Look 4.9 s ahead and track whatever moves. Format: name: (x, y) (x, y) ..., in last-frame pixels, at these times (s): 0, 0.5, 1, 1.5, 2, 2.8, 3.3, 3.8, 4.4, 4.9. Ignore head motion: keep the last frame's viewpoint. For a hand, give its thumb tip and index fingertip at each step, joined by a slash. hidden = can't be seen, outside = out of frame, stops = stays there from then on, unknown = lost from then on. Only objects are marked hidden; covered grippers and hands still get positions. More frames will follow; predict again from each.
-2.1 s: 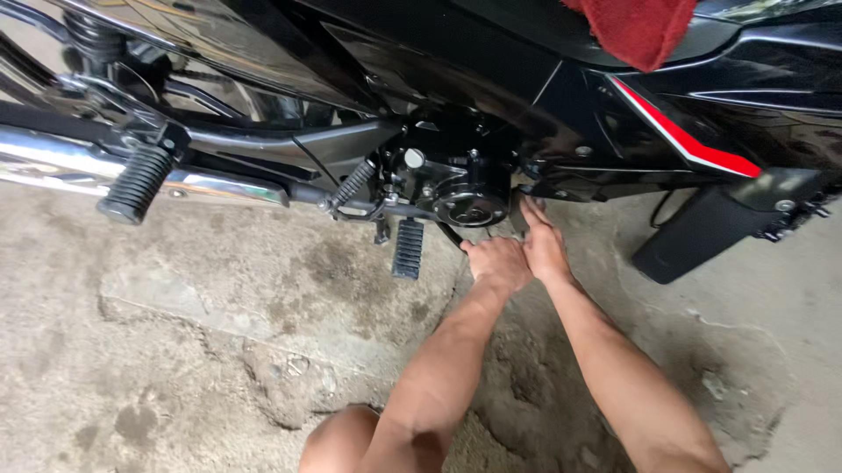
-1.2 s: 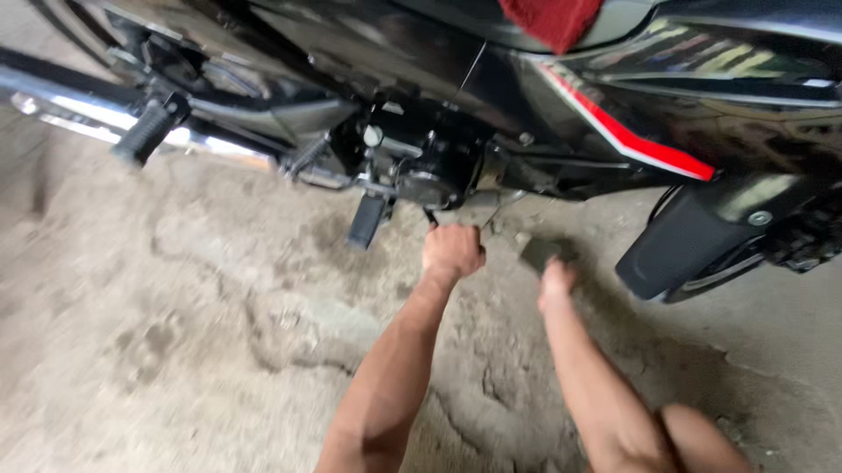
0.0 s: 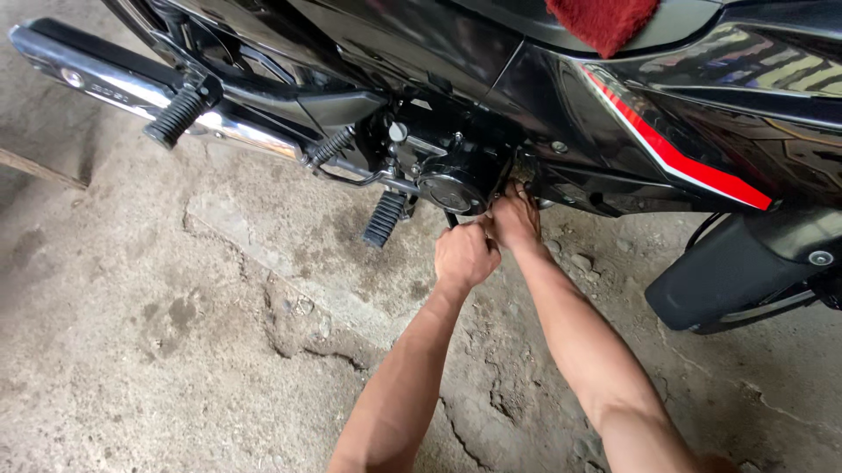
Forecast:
dark grey sponge pad: (508, 192) (517, 233) (490, 232) (486, 230) (481, 228) (465, 224) (478, 230) (474, 227) (470, 230) (467, 232)
left hand: (490, 243)/(486, 235) (487, 250)/(489, 245) (488, 251)/(488, 242) (491, 247)/(485, 241) (449, 222)/(441, 211) (456, 239)/(461, 227) (462, 240)/(466, 236) (468, 237)/(464, 231) (446, 195)/(449, 191) (455, 247)/(460, 244)
right hand: (489, 217)/(492, 195) (527, 243)/(518, 232) (491, 217)/(486, 221) (486, 225)/(478, 228) (500, 250)/(496, 233) (488, 244)/(475, 227) (501, 241)/(491, 235) (496, 241)/(487, 222) (460, 209)/(465, 196) (487, 240)/(478, 232)

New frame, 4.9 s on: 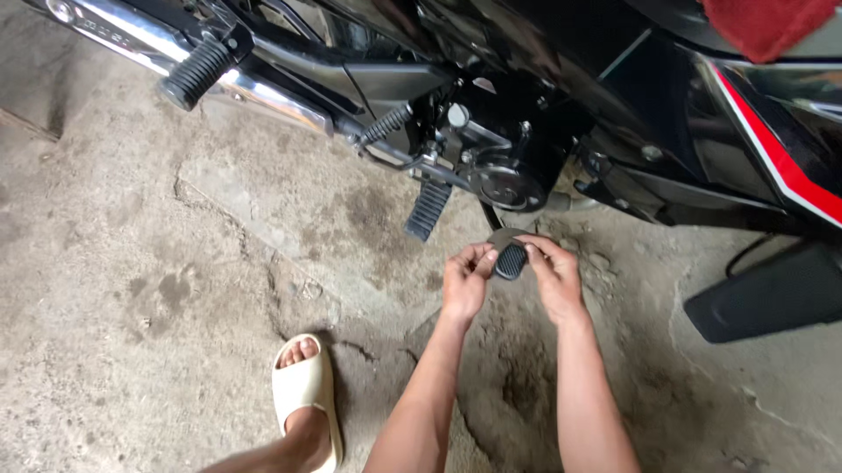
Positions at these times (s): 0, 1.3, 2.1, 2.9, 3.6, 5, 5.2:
dark grey sponge pad: (507, 239) (480, 227) (610, 245) (568, 218) (570, 184) (558, 165) (531, 143)
left hand: (493, 255)/(496, 252) (457, 231)/(463, 224) (582, 241)/(597, 244) (466, 206)/(466, 198) (473, 198)/(471, 192) (477, 204)/(470, 199) (479, 208)/(473, 200)
right hand: (529, 250)/(518, 241) (553, 271)/(539, 268) (653, 284)/(614, 249) (569, 215)/(575, 195) (559, 208)/(573, 185) (540, 208)/(553, 162) (508, 166)/(508, 127)

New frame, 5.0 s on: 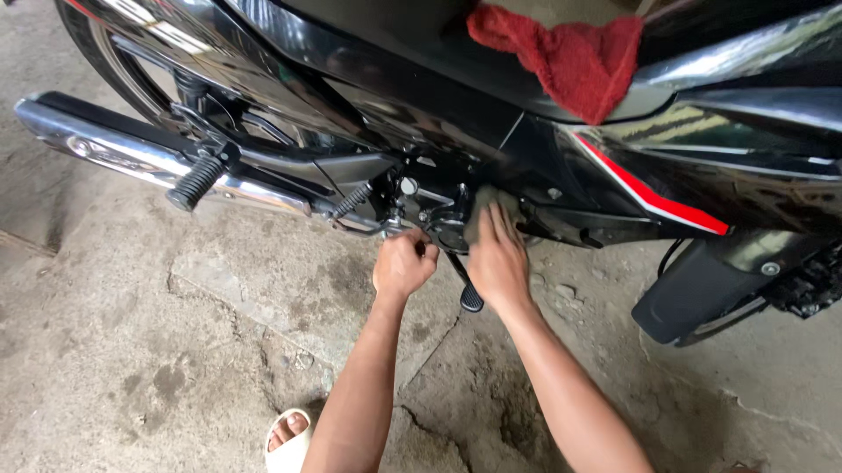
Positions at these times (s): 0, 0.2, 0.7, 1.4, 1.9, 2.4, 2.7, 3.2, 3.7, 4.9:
dark grey sponge pad: (491, 210) (469, 195) (476, 196) (471, 193) (467, 178) (475, 191) (432, 172) (438, 167) (446, 158) (449, 209)
left hand: (431, 248)/(427, 245) (433, 252)/(429, 246) (437, 249)/(432, 245) (437, 250)/(431, 247) (434, 251)/(430, 247) (427, 246)/(424, 244) (429, 244)/(424, 240) (435, 244)/(432, 241) (436, 245)/(430, 240) (404, 231)/(413, 229)
right hand: (482, 246)/(487, 208) (453, 215)/(449, 185) (469, 231)/(466, 193) (460, 229)/(469, 187) (462, 211)/(464, 174) (475, 229)/(477, 189) (432, 198)/(427, 161) (434, 191)/(430, 168) (444, 187)/(440, 171) (466, 239)/(442, 214)

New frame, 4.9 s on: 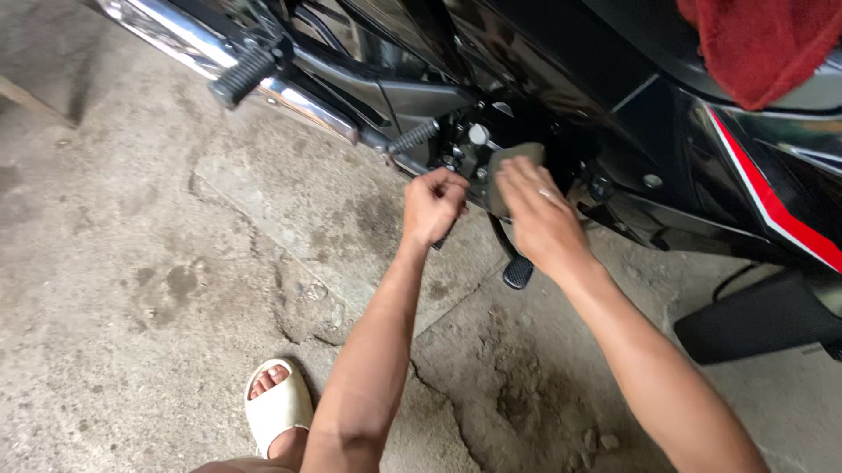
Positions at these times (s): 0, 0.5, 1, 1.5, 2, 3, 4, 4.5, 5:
dark grey sponge pad: (514, 175) (553, 180) (516, 183) (521, 237) (536, 236) (526, 220) (512, 247) (522, 239) (486, 268)
right hand: (526, 211)/(506, 179) (551, 218)/(549, 175) (522, 222)/(509, 189) (546, 229)/(546, 227) (553, 253)/(561, 226) (523, 253)/(516, 236) (535, 224)/(532, 219) (536, 240)/(540, 231) (497, 278)/(490, 267)

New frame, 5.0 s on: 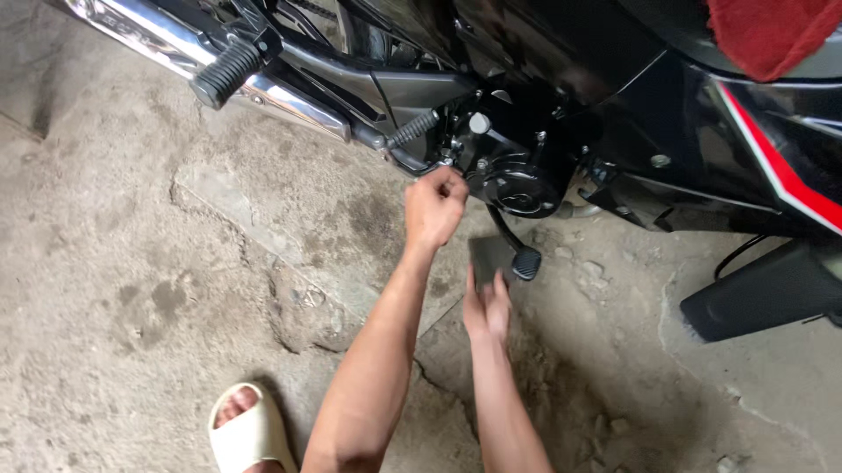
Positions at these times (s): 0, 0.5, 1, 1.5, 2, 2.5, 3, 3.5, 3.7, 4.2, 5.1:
dark grey sponge pad: (488, 260) hidden hidden hidden hidden hidden (409, 204) (435, 195) (357, 161) (366, 170) (388, 197)
left hand: (458, 187)/(463, 189) (461, 213)/(461, 208) (465, 244)/(472, 236) (475, 237)/(484, 223) (486, 241)/(486, 231) (419, 226)/(430, 229) (398, 218)/(402, 221) (443, 197)/(446, 199) (367, 177)/(367, 171) (386, 182)/(387, 191) (392, 216)/(389, 194)
right hand: (500, 270)/(492, 259) (474, 246)/(468, 242) (474, 265)/(471, 259) (490, 251)/(487, 245) (488, 239)/(484, 233) (440, 235)/(459, 218) (411, 232)/(412, 235) (444, 263)/(439, 256) (446, 271)/(443, 265) (423, 270)/(426, 260) (423, 249)/(421, 245)

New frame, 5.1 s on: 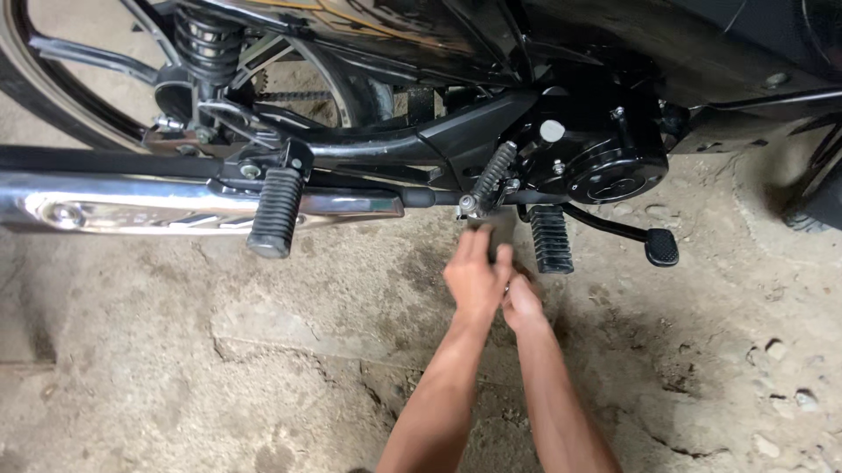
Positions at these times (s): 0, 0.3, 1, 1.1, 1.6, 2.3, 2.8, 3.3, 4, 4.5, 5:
dark grey sponge pad: (489, 230) (511, 201) (524, 210) (535, 184) (562, 199) (564, 136) (659, 120) (727, 145) (605, 98) (598, 103) (582, 96)
left hand: (502, 246)/(490, 226) (504, 236)/(511, 184) (532, 230)/(521, 217) (548, 210)/(531, 194) (564, 166)/(550, 180) (574, 174)/(547, 173) (674, 166)/(661, 154) (592, 204)/(560, 227) (573, 224)/(576, 230) stops
right hand: (502, 262)/(496, 259) (506, 256)/(499, 248) (534, 253)/(528, 244) (561, 245)/(557, 236) (576, 223)/(573, 214) (581, 234)/(578, 223) (598, 235)/(593, 209) (685, 157)/(727, 121) (601, 141)/(598, 100) (609, 136)/(595, 92) (583, 157)/(552, 108)

